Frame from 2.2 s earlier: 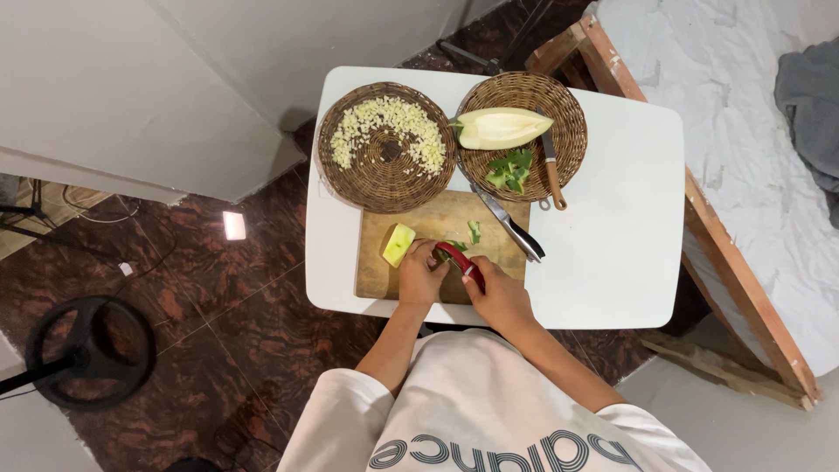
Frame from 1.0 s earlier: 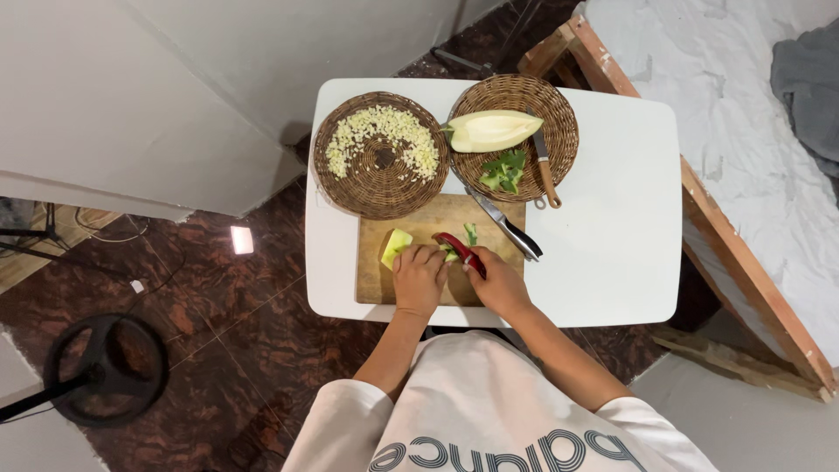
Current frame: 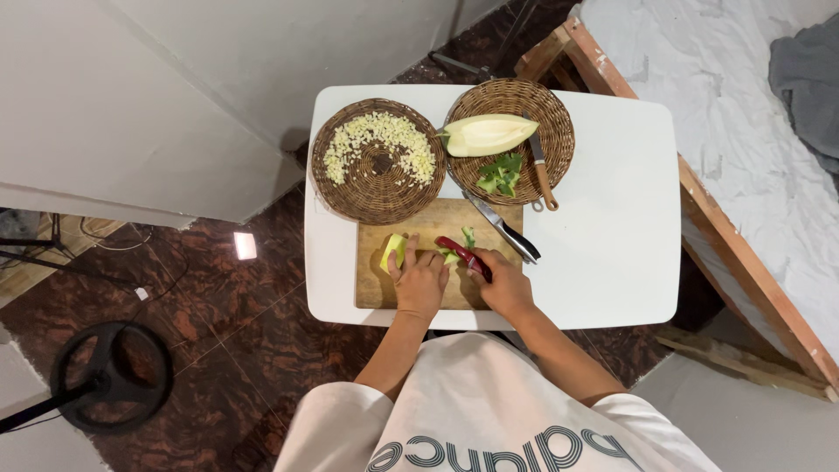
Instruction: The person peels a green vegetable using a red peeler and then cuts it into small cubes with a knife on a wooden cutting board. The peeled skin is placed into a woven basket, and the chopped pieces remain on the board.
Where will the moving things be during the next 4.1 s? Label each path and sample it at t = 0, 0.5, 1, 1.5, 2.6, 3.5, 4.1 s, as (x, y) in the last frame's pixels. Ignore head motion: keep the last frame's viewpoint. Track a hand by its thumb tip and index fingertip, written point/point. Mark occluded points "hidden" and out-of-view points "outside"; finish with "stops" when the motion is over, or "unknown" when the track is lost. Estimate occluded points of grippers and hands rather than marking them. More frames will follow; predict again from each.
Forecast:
red peeler: (465, 256) (483, 255) (480, 250) (472, 253) (473, 261) (454, 265) (451, 254)
green vegetable wedge: (448, 258) (450, 260) (447, 252) (451, 264) (431, 250) (434, 260) (434, 258)
left hand: (446, 266)/(441, 263) (450, 275)/(441, 254) (449, 262)/(439, 249) (452, 279)/(452, 260) (437, 259)/(424, 247) (437, 267)/(424, 254) (433, 267)/(422, 254)
right hand: (469, 272)/(473, 251) (483, 268)/(486, 251) (483, 265)/(482, 253) (452, 262)/(462, 256) (471, 279)/(479, 268) (457, 283)/(463, 264) (456, 272)/(460, 258)

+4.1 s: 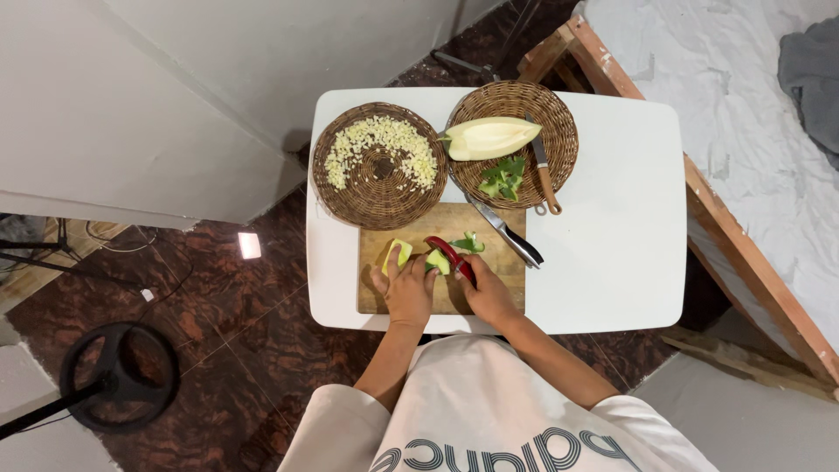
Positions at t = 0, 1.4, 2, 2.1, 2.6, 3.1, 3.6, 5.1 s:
red peeler: (454, 257) (454, 259) (454, 253) (457, 253) (470, 262) (465, 253) (467, 258) (455, 268)
green vegetable wedge: (437, 261) (438, 266) (441, 264) (441, 265) (444, 262) (444, 278) (440, 266) (445, 273)
left hand: (435, 270)/(424, 257) (447, 276)/(425, 254) (447, 279)/(428, 257) (447, 280)/(429, 258) (457, 269)/(437, 250) (449, 296)/(441, 255) (445, 277)/(437, 254) (441, 268)/(436, 262)

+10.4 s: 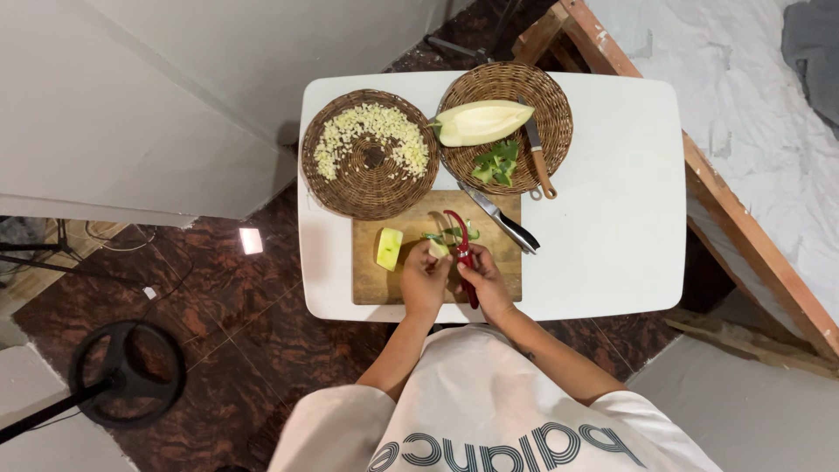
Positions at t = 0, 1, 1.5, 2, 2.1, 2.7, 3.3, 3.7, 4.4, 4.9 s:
left hand: (449, 259)/(432, 247) (446, 263)/(435, 246) (452, 264)/(440, 246) (449, 253)/(437, 238) (448, 253)/(437, 238) (445, 251)/(434, 235) (447, 253)/(436, 231) (444, 253)/(434, 233) (452, 259)/(450, 246) (448, 258)/(441, 240)

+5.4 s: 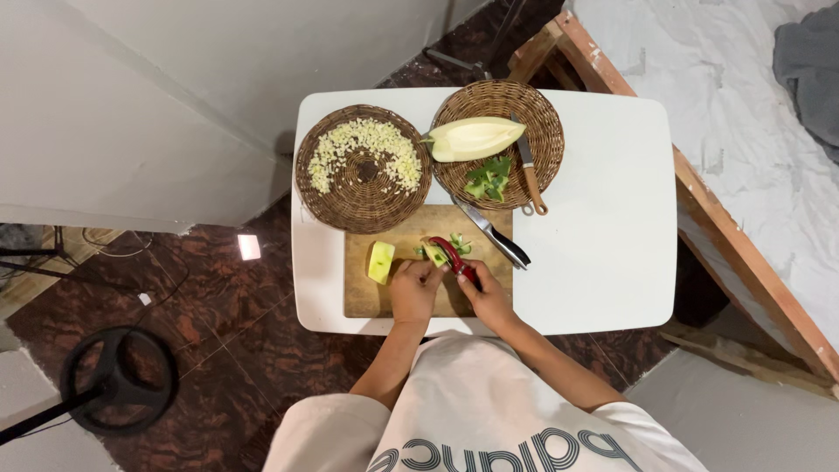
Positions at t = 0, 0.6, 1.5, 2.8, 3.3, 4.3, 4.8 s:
red peeler: (458, 262) (475, 274) (471, 236) (453, 268) (453, 272) (483, 262) (474, 273)
green vegetable wedge: (435, 256) (445, 262) (439, 261) (436, 268) (434, 269) (432, 268) (423, 274)
left hand: (445, 270)/(432, 272) (427, 271)/(448, 236) (447, 267)/(437, 250) (439, 269)/(430, 266) (438, 268)/(431, 266) (433, 268)/(428, 249) (443, 247)/(448, 249)
right hand: (460, 277)/(461, 266) (478, 279)/(474, 276) (458, 253)/(470, 235) (452, 287)/(460, 271) (455, 292)/(462, 276) (483, 274)/(481, 265) (476, 267)/(461, 267)

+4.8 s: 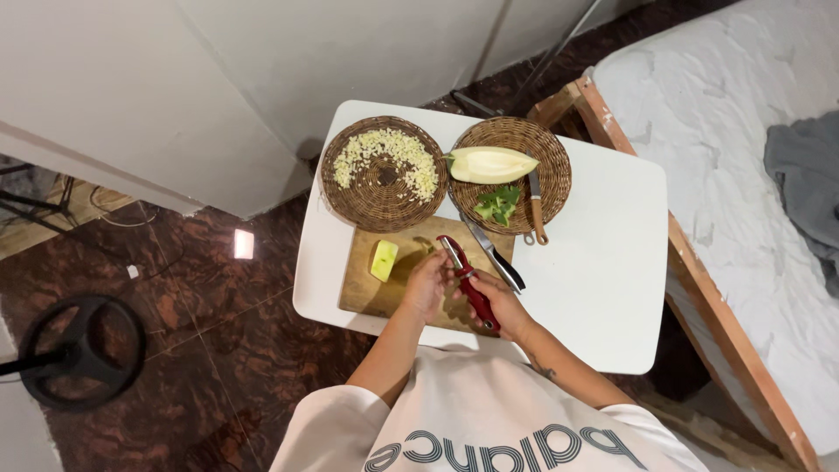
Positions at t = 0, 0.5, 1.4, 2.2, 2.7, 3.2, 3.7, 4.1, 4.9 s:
red peeler: (469, 282) (472, 283) (501, 207) (512, 192) stops
left hand: (442, 256)/(446, 260) (455, 254)/(457, 263) (472, 234)/(469, 210) (432, 287)/(433, 266) (449, 285)/(451, 265) (473, 288)/(471, 272) (459, 287)/(463, 266) (459, 284)/(464, 269) (477, 249)/(473, 232)
right hand: (472, 277)/(457, 276) (476, 287)/(467, 286) (515, 222)/(516, 194) (460, 288)/(448, 271) (462, 287)/(457, 276) (506, 223)/(504, 206) (478, 283)/(468, 266) (470, 287)/(466, 272) (484, 251)/(483, 243)

